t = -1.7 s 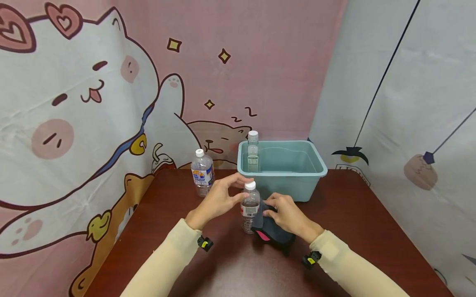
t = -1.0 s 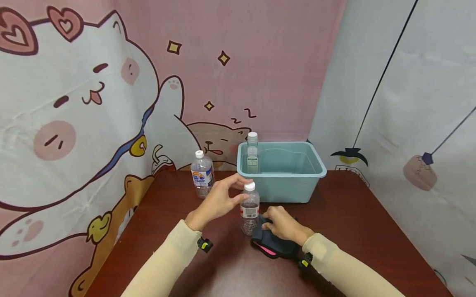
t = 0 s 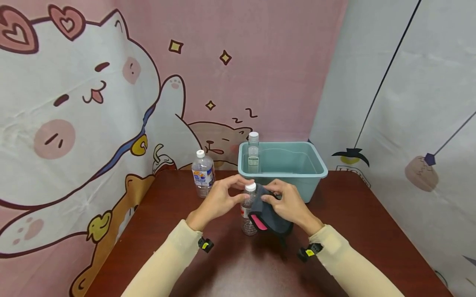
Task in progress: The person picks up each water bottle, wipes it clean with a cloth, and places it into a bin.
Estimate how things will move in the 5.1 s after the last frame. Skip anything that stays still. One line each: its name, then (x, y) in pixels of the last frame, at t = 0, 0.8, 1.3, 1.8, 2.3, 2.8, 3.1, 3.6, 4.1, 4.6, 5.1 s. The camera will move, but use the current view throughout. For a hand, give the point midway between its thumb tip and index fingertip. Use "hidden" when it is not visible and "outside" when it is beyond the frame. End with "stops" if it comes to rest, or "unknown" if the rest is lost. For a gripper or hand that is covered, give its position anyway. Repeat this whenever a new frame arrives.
dark gray and pink cloth: (268, 214) (267, 212) (275, 207) (270, 207) (270, 215) (274, 234) (274, 239) (274, 235) (272, 219) (266, 212) (267, 215)
right hand: (265, 193) (268, 191) (277, 188) (268, 187) (269, 197) (269, 215) (268, 222) (268, 216) (269, 201) (264, 192) (267, 195)

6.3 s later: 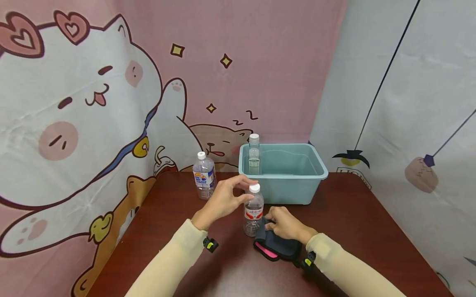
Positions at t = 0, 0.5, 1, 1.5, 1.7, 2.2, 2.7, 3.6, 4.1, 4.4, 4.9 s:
dark gray and pink cloth: (275, 243) (274, 230) (271, 216) (267, 212) (267, 213) (270, 224) (274, 235) (274, 242) (274, 232) (271, 221) (265, 213)
right hand: (268, 224) (269, 209) (268, 196) (264, 192) (265, 193) (269, 205) (268, 215) (268, 223) (269, 211) (268, 202) (262, 192)

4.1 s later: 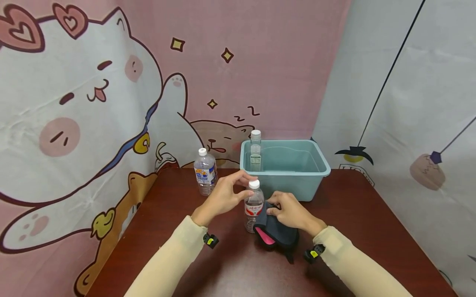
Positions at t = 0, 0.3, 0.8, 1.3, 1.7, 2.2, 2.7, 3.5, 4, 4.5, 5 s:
clear water bottle with red label: (254, 208) (251, 209) (248, 209) (250, 209) (251, 206) (248, 180) (250, 148) (255, 149) (255, 158) (254, 163) (255, 163)
dark gray and pink cloth: (275, 229) (273, 219) (266, 210) (268, 210) (276, 210) (285, 213) (285, 214) (286, 217) stops
left hand: (260, 187) (260, 188) (259, 187) (260, 188) (259, 185) (253, 155) (252, 120) (260, 127) (261, 142) (259, 152) (256, 145)
right hand: (270, 208) (270, 200) (264, 189) (267, 190) (277, 191) (286, 195) (286, 196) (286, 199) stops

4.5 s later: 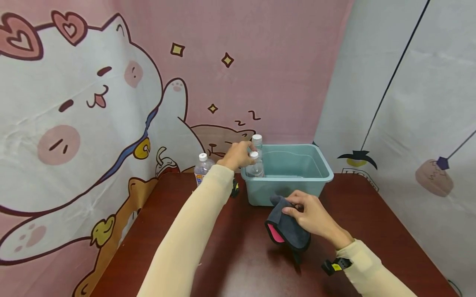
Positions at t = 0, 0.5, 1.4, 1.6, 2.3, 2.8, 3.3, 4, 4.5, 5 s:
wide water bottle with blue label: (202, 172) (202, 172) (207, 179) (206, 180) (206, 192) (210, 205) (223, 216) (243, 226) (249, 231) (247, 234)
dark gray and pink cloth: (287, 227) (288, 227) (294, 229) (294, 229) (295, 230) (295, 226) (290, 216) (276, 209) (270, 213) (269, 213)
left hand: (260, 156) (257, 150) (212, 156) (211, 157) (217, 167) (225, 176) (241, 183) (259, 191) (262, 192) (263, 192)
right hand: (286, 207) (288, 208) (294, 209) (294, 210) (296, 210) (297, 206) (296, 198) (280, 189) (269, 192) (269, 195)

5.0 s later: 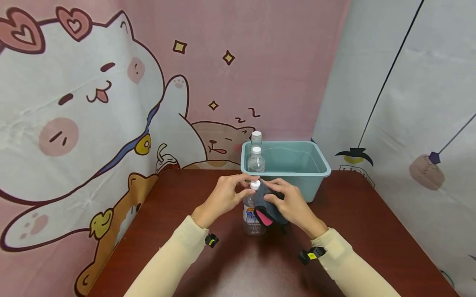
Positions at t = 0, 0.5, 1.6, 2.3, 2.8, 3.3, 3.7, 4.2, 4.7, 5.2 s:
dark gray and pink cloth: (269, 207) (276, 214) (280, 238) (280, 231) (277, 211) (273, 208) (271, 210) (274, 212) (277, 230) (278, 239)
right hand: (268, 190) (274, 196) (272, 222) (273, 210) (272, 192) (266, 189) (269, 191) (272, 195) (275, 210) (272, 222)

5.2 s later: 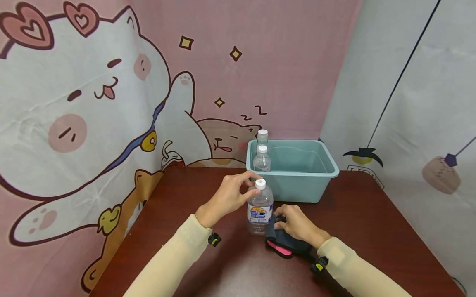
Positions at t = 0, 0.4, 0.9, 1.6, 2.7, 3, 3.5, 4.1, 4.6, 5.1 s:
dark gray and pink cloth: (283, 240) (284, 240) (284, 232) (277, 209) (282, 214) (284, 226) (286, 238) (287, 238) (286, 236) (285, 218)
right hand: (277, 222) (278, 221) (280, 211) (273, 188) (280, 196) (281, 207) (279, 221) (279, 221) (280, 214) (281, 198)

